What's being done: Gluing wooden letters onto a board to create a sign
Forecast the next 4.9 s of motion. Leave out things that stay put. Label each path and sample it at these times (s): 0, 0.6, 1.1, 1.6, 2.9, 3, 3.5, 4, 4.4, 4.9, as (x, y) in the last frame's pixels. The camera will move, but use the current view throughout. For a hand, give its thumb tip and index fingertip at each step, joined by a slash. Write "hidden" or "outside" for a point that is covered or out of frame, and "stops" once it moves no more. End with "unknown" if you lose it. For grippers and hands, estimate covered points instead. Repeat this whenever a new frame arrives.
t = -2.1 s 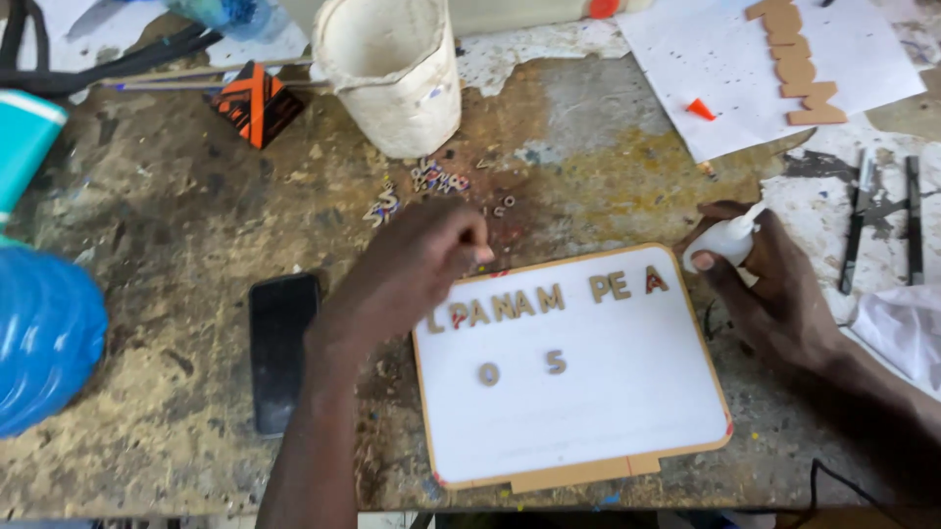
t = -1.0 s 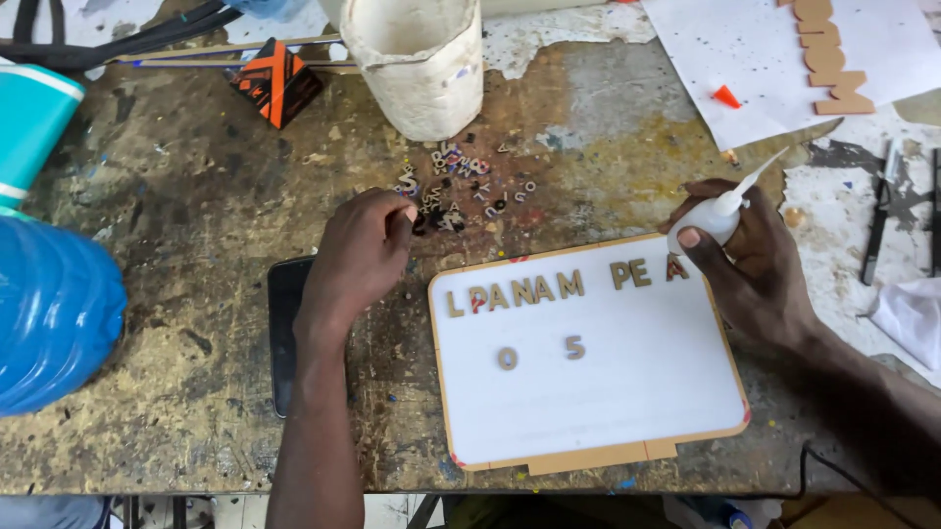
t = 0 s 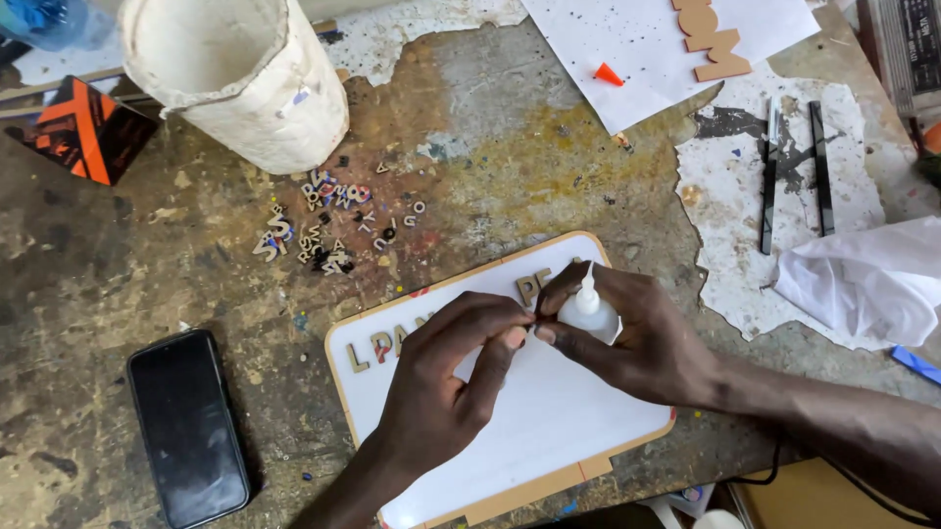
white plastic glue bottle: (588, 314) (591, 317) (592, 314) (591, 297) (652, 204) (654, 203) stops
wooden letter S with red marks: (529, 323) (536, 337) (537, 341) (536, 333) (563, 268) stops
left hand: (510, 334)/(533, 316) (536, 357)/(523, 324) (535, 354)/(528, 335) (539, 350)/(533, 334) (566, 284)/(566, 243) (565, 282)/(564, 244) (566, 278)/(564, 257) stops
right hand: (541, 334)/(547, 318) (548, 337)/(531, 321) (551, 343)/(536, 321) (547, 326)/(536, 306) (615, 219)/(606, 213) (616, 218)/(608, 211) (618, 211)/(609, 205) (620, 207)/(609, 193) stops

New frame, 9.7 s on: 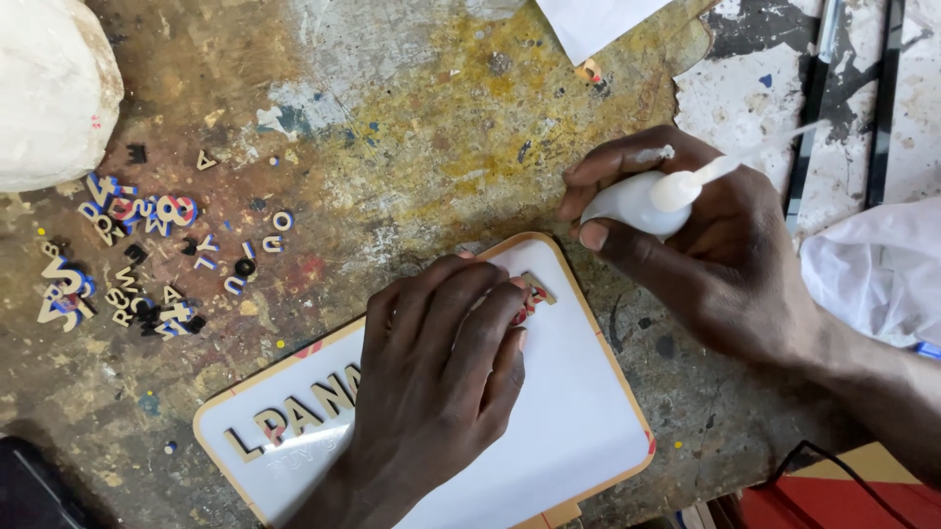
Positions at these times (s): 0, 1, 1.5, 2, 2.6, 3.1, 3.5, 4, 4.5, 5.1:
wooden letter S with red marks: (523, 304) (494, 320) (499, 323) (508, 328) (520, 330) (519, 326) (513, 317) (509, 313) stops
left hand: (518, 325)/(520, 293) (465, 341)/(499, 313) (481, 327)/(497, 314) (498, 354)/(501, 321) (479, 343)/(513, 311) (520, 329)/(506, 317) (512, 323)/(502, 306) (512, 316)/(495, 305) (506, 318)/(499, 300) (482, 336)/(501, 292)

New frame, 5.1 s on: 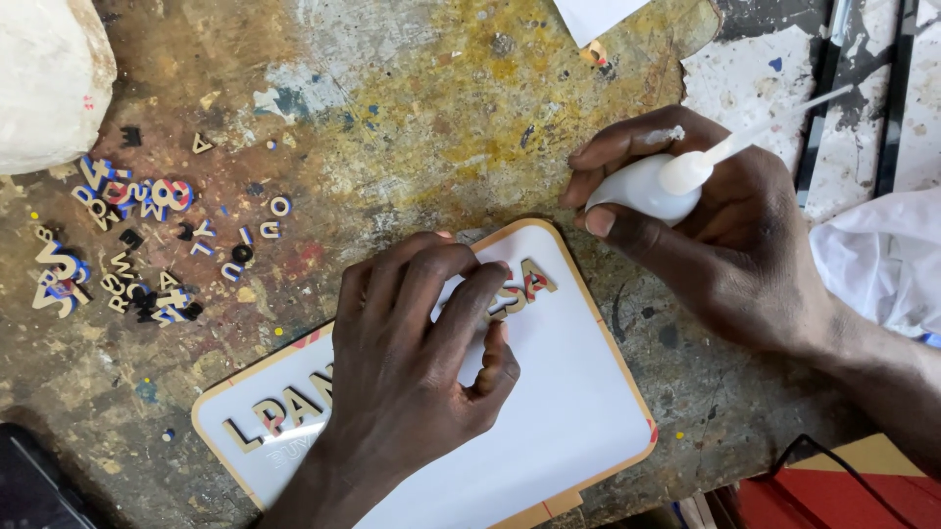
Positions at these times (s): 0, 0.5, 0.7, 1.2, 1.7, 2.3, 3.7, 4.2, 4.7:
white plastic glue bottle: (653, 187) (652, 187) (652, 188) (641, 194) (681, 144) (685, 207) (661, 232) (665, 226) (666, 223)
wooden letter S with red marks: (512, 297) (510, 299) (510, 300) (510, 303) (448, 288) (425, 280) (456, 286) stops
left hand: (483, 324)/(503, 279) (486, 326)/(500, 278) (496, 323)/(502, 281) (508, 310)/(501, 283) (449, 312)/(423, 271) (429, 306)/(407, 257) (453, 310)/(436, 270) stops
right hand: (587, 212)/(578, 180) (585, 212)/(575, 180) (588, 213)/(577, 180) (582, 236)/(571, 158) (665, 195)/(641, 51) (633, 259)/(632, 204) (598, 288)/(609, 221) (601, 275)/(621, 215) (605, 276)/(622, 210)

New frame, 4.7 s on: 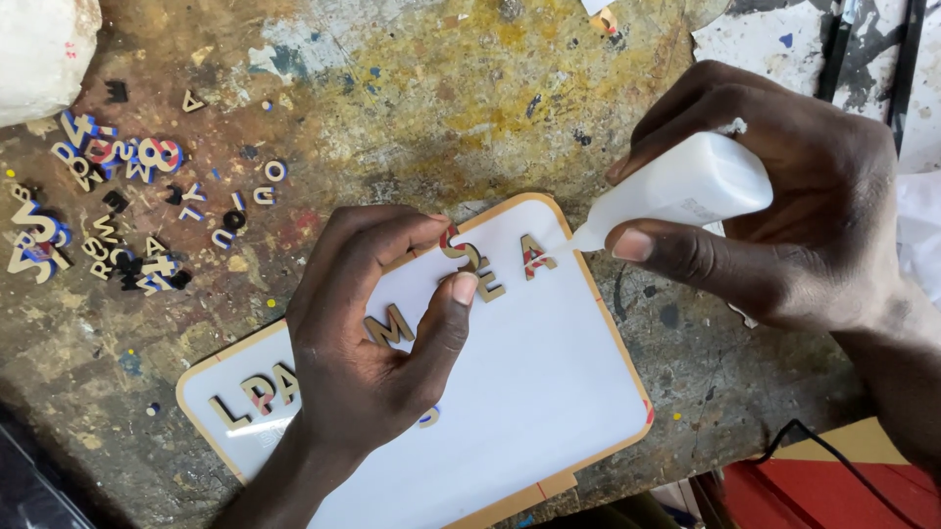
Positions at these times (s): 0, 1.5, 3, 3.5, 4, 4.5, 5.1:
white plastic glue bottle: (678, 188) (679, 174) (710, 75) (621, 86) stops
wooden letter S with red marks: (459, 248) (480, 264) (509, 276) stops
left hand: (457, 275)/(439, 231) (479, 285)/(465, 240) (501, 281)/(503, 254) (513, 282)/(503, 255) stops
right hand: (613, 243)/(632, 176) (621, 226)/(645, 159) (651, 138)/(679, 44) (605, 128)/(638, 42) (780, 80)/(798, 68) (569, 248)/(544, 244) (551, 254)/(525, 252)

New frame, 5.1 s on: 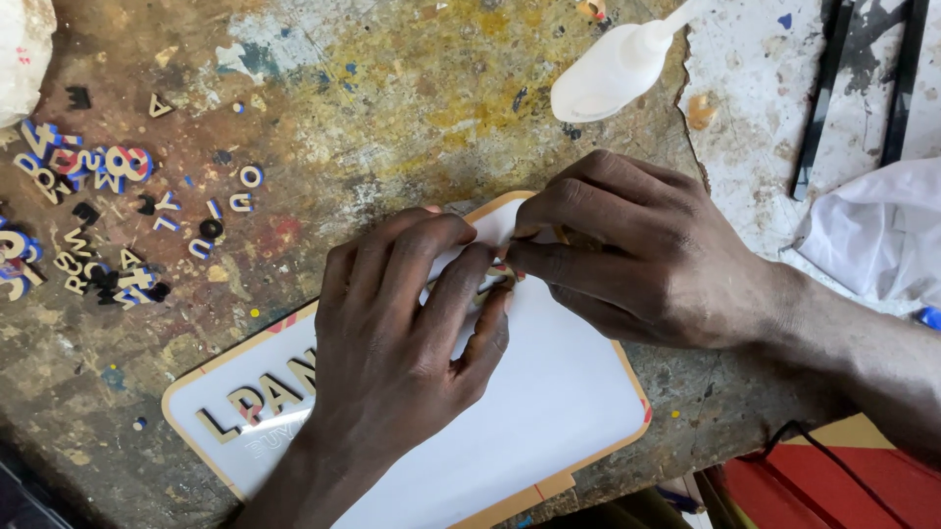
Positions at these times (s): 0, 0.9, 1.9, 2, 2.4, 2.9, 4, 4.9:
left hand: (505, 279)/(487, 252) (429, 273)/(448, 245) (438, 272)/(453, 246) stops
right hand: (541, 255)/(514, 253) (514, 291)/(496, 250) (501, 290)/(495, 249) stops

